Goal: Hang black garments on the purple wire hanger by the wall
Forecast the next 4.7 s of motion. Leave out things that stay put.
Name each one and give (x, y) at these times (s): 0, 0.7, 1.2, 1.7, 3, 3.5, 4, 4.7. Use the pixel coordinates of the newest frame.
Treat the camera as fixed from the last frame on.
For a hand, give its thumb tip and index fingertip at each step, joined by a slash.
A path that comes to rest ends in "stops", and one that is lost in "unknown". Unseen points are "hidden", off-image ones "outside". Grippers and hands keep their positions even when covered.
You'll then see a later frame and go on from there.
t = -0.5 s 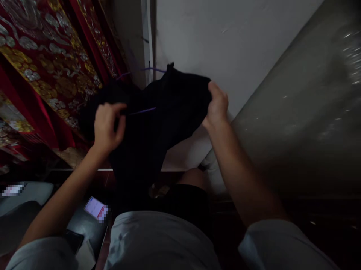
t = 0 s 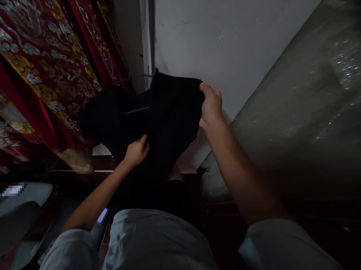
black garment: (148, 131) (154, 140) (154, 135) (155, 135) (154, 136) (149, 133) (156, 154) (164, 171)
purple wire hanger: (141, 90) (148, 112) stops
left hand: (148, 145)/(149, 136) (152, 168)/(141, 161) (150, 172)/(151, 167) (156, 172)/(157, 171) (150, 125)/(151, 122) (97, 111)/(113, 109) unknown
right hand: (201, 83)/(197, 90) (188, 139)/(196, 129) (149, 170)/(155, 169) (155, 172)/(159, 171) (162, 115)/(161, 125) (153, 136)/(155, 144) (163, 151)/(164, 158) (163, 149)/(167, 152)

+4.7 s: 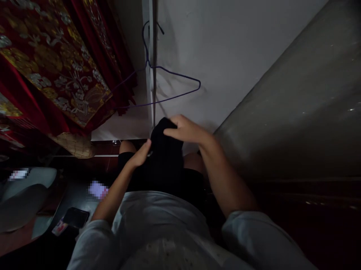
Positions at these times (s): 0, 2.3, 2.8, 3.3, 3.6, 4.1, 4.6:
black garment: (165, 154) (154, 113) (147, 122) (131, 163) (137, 143) (153, 122) (155, 121)
purple wire hanger: (149, 81) (143, 73) (113, 91) (132, 120) (148, 99) (155, 72) (159, 77)
left hand: (152, 139)/(158, 148) (121, 77)/(117, 83) (121, 76)/(115, 88) (172, 97)/(168, 99) (133, 83)/(136, 73) (134, 127)/(145, 114) (156, 144)/(158, 141)
right hand: (164, 131)/(169, 133) (203, 76)/(187, 99) (188, 65)/(169, 99) unknown

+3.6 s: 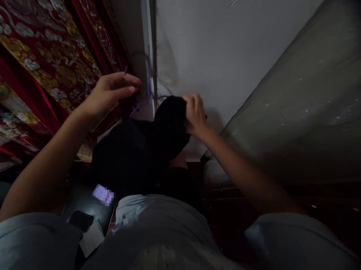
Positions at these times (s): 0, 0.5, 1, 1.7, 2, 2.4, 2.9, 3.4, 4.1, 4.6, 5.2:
black garment: (141, 146) (155, 127) (157, 126) (160, 124) (158, 123) (159, 124) (161, 121) (163, 123) (157, 122) (164, 124) (161, 153)
purple wire hanger: (149, 106) (155, 84) (158, 88) stops
left hand: (136, 93)/(139, 85) (138, 131)/(148, 119) (159, 147)/(160, 145) (166, 156)/(167, 152) (164, 156)/(165, 151) (163, 156)/(165, 153) (166, 157)/(167, 157) (163, 128)/(163, 121) (124, 65)/(126, 75) (138, 120)/(139, 116) (157, 125)/(167, 131)
right hand: (174, 116)/(178, 96) (178, 107)/(186, 74) (173, 126)/(183, 105) (170, 151)/(169, 150) (165, 153)/(165, 153) (167, 153)/(166, 154) (170, 139)/(167, 139) (169, 93)/(166, 94) (160, 121)/(156, 123) (153, 135)/(152, 137) (153, 141)/(155, 142)

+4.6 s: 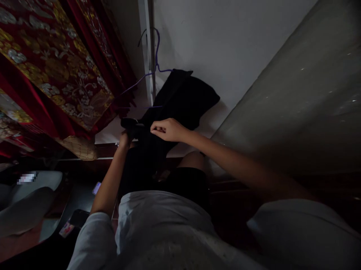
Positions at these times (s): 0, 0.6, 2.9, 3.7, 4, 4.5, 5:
black garment: (164, 120) (161, 149) (164, 118) (148, 134) (127, 149) (153, 113) (157, 122)
purple wire hanger: (155, 84) (155, 84) (155, 79) (131, 96) (114, 116) (137, 68) (150, 80)
left hand: (137, 117)/(137, 112) (157, 121)/(167, 127) (120, 91)/(121, 93) (123, 75)/(141, 86) (120, 124)/(123, 130) (118, 99)/(116, 87) (140, 130)/(143, 118)
right hand: (153, 132)/(152, 134) (153, 138)/(155, 139) (208, 83)/(191, 94) unknown

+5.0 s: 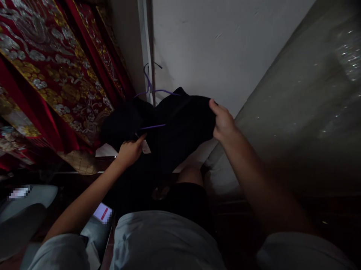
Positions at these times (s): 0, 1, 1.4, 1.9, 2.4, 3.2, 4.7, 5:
black garment: (158, 139) (143, 139) (158, 135) (153, 135) (155, 134) (153, 134) (162, 147) (156, 162)
left hand: (141, 145)/(145, 134) (150, 154)/(146, 144) (145, 153)/(136, 142) (154, 165)/(133, 150) (161, 169)/(160, 166) (158, 146)/(158, 141) (137, 149)/(140, 151) (144, 148)/(145, 148)
right hand: (209, 98)/(199, 105) (159, 163)/(160, 171) (159, 166)/(165, 177) (163, 164)/(165, 173) (160, 169)/(162, 174) (152, 107)/(156, 115) (182, 144)/(182, 149) (160, 158)/(164, 146)

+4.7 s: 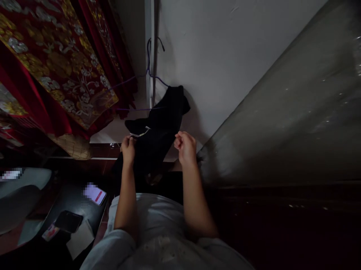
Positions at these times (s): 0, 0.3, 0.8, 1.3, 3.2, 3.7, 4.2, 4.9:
black garment: (158, 135) (152, 149) (157, 151) (146, 140) (153, 119) (147, 127) (133, 180) (149, 114)
purple wire hanger: (147, 89) (147, 89) (147, 89) (147, 89) (151, 82) (120, 86) (145, 137) (167, 65)
left hand: (132, 136)/(136, 138) (140, 134)/(141, 134) (154, 144)/(152, 151) (128, 143)/(127, 140) (114, 87)/(110, 94) (127, 81)/(123, 86) (173, 126)/(176, 136) (147, 127)/(153, 120)
right hand: (178, 133)/(178, 138) (156, 146)/(160, 134) (169, 134)/(169, 138) (164, 103)/(163, 105) (204, 92)/(192, 96) (193, 73)/(174, 99) (145, 138)/(138, 122) (173, 100)/(187, 63)

